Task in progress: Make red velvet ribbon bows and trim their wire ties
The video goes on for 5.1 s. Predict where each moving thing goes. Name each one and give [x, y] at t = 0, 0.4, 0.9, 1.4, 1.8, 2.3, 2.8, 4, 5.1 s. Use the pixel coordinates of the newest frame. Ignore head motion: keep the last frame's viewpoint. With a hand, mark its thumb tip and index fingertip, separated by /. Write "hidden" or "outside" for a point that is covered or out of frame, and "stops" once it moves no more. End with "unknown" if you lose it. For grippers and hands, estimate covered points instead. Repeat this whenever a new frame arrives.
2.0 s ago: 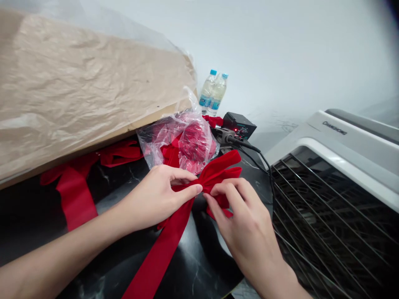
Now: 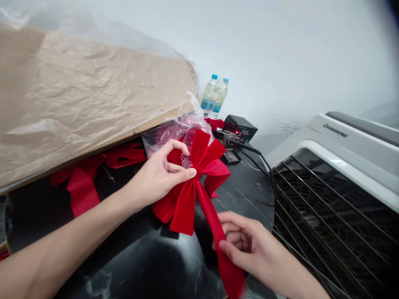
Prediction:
red velvet ribbon bow: [196, 174] [206, 182] [208, 185] [207, 184] [205, 179] [203, 178] [202, 180] [196, 184] [196, 185]
black soldering iron: [234, 143] [234, 143] [234, 143] [234, 143] [234, 143] [238, 142] [242, 141] [246, 201] [244, 200]
left hand: [202, 171]/[187, 157] [208, 180]/[205, 178] [211, 186]/[208, 182] [209, 185]/[206, 181] [208, 182]/[203, 178] [204, 181]/[200, 177] [203, 184]/[200, 178] [198, 187]/[199, 182] [197, 188]/[200, 182]
right hand: [215, 244]/[207, 230] [222, 190]/[216, 195] [210, 183]/[203, 188] [210, 181]/[203, 187] [226, 170]/[222, 186] [234, 142]/[233, 143] [241, 142]/[243, 140] [248, 202]/[256, 197] [244, 201]/[253, 197]

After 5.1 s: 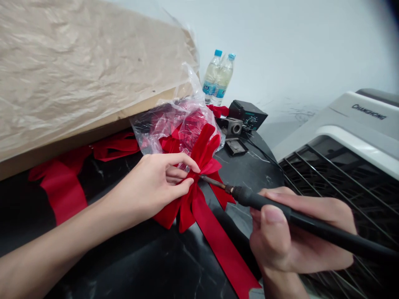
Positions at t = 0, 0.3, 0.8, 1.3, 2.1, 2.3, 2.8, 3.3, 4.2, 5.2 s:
red velvet ribbon bow: [196, 179] [195, 179] [195, 178] [195, 178] [192, 176] [192, 175] [192, 174] [192, 175] [193, 175] [188, 169]
black soldering iron: [262, 203] [257, 200] [257, 201] [257, 200] [254, 209] [253, 209] [252, 208] [248, 208] [255, 212] [270, 130]
left hand: [196, 183]/[200, 176] [196, 184]/[199, 177] [197, 183]/[199, 176] [196, 182]/[198, 176] [193, 181]/[197, 173] [193, 181]/[197, 173] [195, 181]/[197, 171] [194, 181]/[199, 168] [194, 181]/[198, 171] [190, 174]/[191, 168]
right hand: [257, 201]/[271, 196] [253, 200]/[268, 196] [249, 200]/[264, 193] [247, 200]/[261, 193] [250, 208]/[264, 199] [245, 209]/[261, 197] [245, 209]/[259, 198] [243, 209]/[255, 199] [256, 211]/[268, 202] [263, 131]/[267, 134]

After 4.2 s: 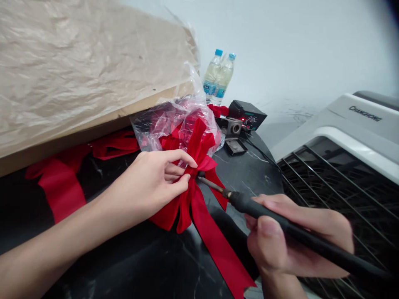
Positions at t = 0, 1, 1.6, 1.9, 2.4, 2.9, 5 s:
red velvet ribbon bow: [193, 174] [188, 168] [187, 168] [187, 168] [194, 173] [207, 184] hidden
black soldering iron: [257, 210] [268, 132] [243, 128] stops
left hand: [194, 180]/[198, 170] [190, 174]/[191, 167] [188, 174]/[192, 167] [186, 175]/[192, 166] [195, 177]/[197, 171] [206, 183]/[187, 168] unknown
right hand: [255, 210]/[268, 201] [263, 131]/[267, 134] [240, 131]/[241, 126] [237, 129]/[239, 127] [238, 157]/[240, 166] [213, 189]/[206, 197] [170, 239]/[175, 224]

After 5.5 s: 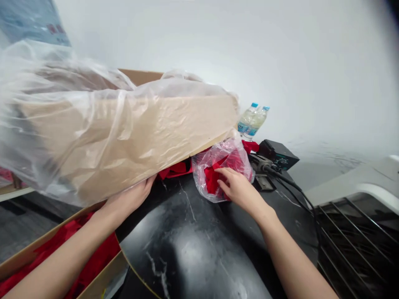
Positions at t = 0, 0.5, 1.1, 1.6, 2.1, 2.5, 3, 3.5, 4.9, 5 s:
red velvet ribbon bow: [166, 173] [157, 187] [197, 220] stops
short red velvet strip: hidden hidden hidden [217, 174] [236, 166] [231, 163] [225, 176] [222, 177] [220, 185] [220, 187]
left hand: [156, 177]/[157, 164] [159, 187]/[158, 178] [208, 222]/[205, 212] [213, 180]/[213, 180] [211, 177]/[213, 169] [227, 177]/[221, 160] [220, 179]/[221, 173] [222, 180]/[220, 173] [224, 189]/[223, 188] [222, 190]/[223, 191]
right hand: [219, 179]/[213, 171] [220, 187]/[212, 176] [217, 183]/[214, 182] [222, 176]/[221, 172] [242, 162]/[242, 158] [233, 163]/[237, 164] [226, 183]/[225, 176] [227, 180]/[226, 176] [222, 187]/[219, 190] [223, 190]/[220, 193]

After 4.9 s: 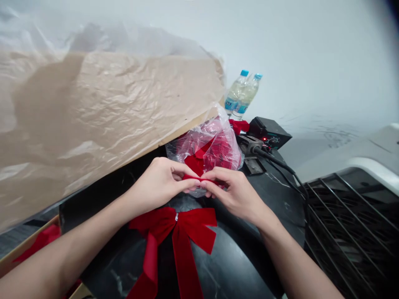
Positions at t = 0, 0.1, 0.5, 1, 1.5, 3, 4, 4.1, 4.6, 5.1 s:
red velvet ribbon bow: [176, 221] [176, 221] [177, 220] [182, 225] [193, 220] [224, 210] [216, 204] [214, 197] [219, 200] [217, 197]
short red velvet strip: [198, 179] [199, 182] [199, 260] [209, 246] [229, 236] [289, 254] [248, 209] [250, 205] [221, 201] [218, 201]
left hand: [203, 185]/[203, 182] [200, 187]/[202, 186] [172, 223]/[176, 219] [187, 236]/[178, 222] [196, 213]/[194, 209] [244, 240]/[248, 214] [219, 200]/[210, 201] [218, 194]/[208, 193] [224, 214]/[217, 205] [218, 194]/[210, 196]
right hand: [201, 182]/[198, 185] [202, 186]/[199, 189] [205, 260]/[202, 270] [213, 248]/[209, 251] [235, 236]/[230, 239] [282, 242]/[279, 247] [254, 210]/[248, 211] [260, 209]/[255, 208] [225, 213]/[221, 210] [222, 212]/[219, 210]

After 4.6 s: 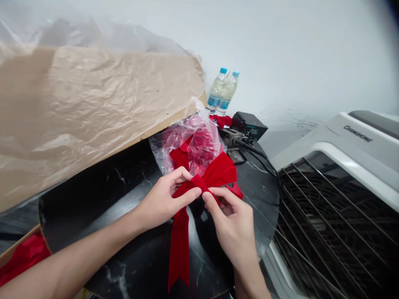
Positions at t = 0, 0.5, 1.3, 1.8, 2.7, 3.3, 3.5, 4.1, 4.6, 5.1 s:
red velvet ribbon bow: [199, 184] [198, 181] [198, 186] [199, 188] [197, 199] [203, 198] [203, 200] [203, 199] [209, 209] [202, 216]
short red velvet strip: [201, 184] [198, 185] [198, 186] [199, 187] [198, 198] [203, 197] [204, 200] [203, 199] hidden hidden
left hand: [203, 195]/[197, 188] [197, 178]/[190, 181] [197, 177]/[192, 180] [198, 178]/[193, 178] [200, 192]/[192, 187] [204, 206]/[203, 195] [203, 211]/[198, 187] [207, 203]/[200, 201] [196, 182]/[194, 212] [204, 213]/[200, 214]
right hand: [204, 194]/[202, 193] [201, 194]/[200, 194] [201, 193]/[202, 202] [201, 194]/[203, 205] [203, 206]/[207, 212] [208, 205]/[208, 207] [210, 208]/[209, 210] [209, 208]/[208, 210] [216, 218]/[210, 220] [220, 239]/[213, 236]

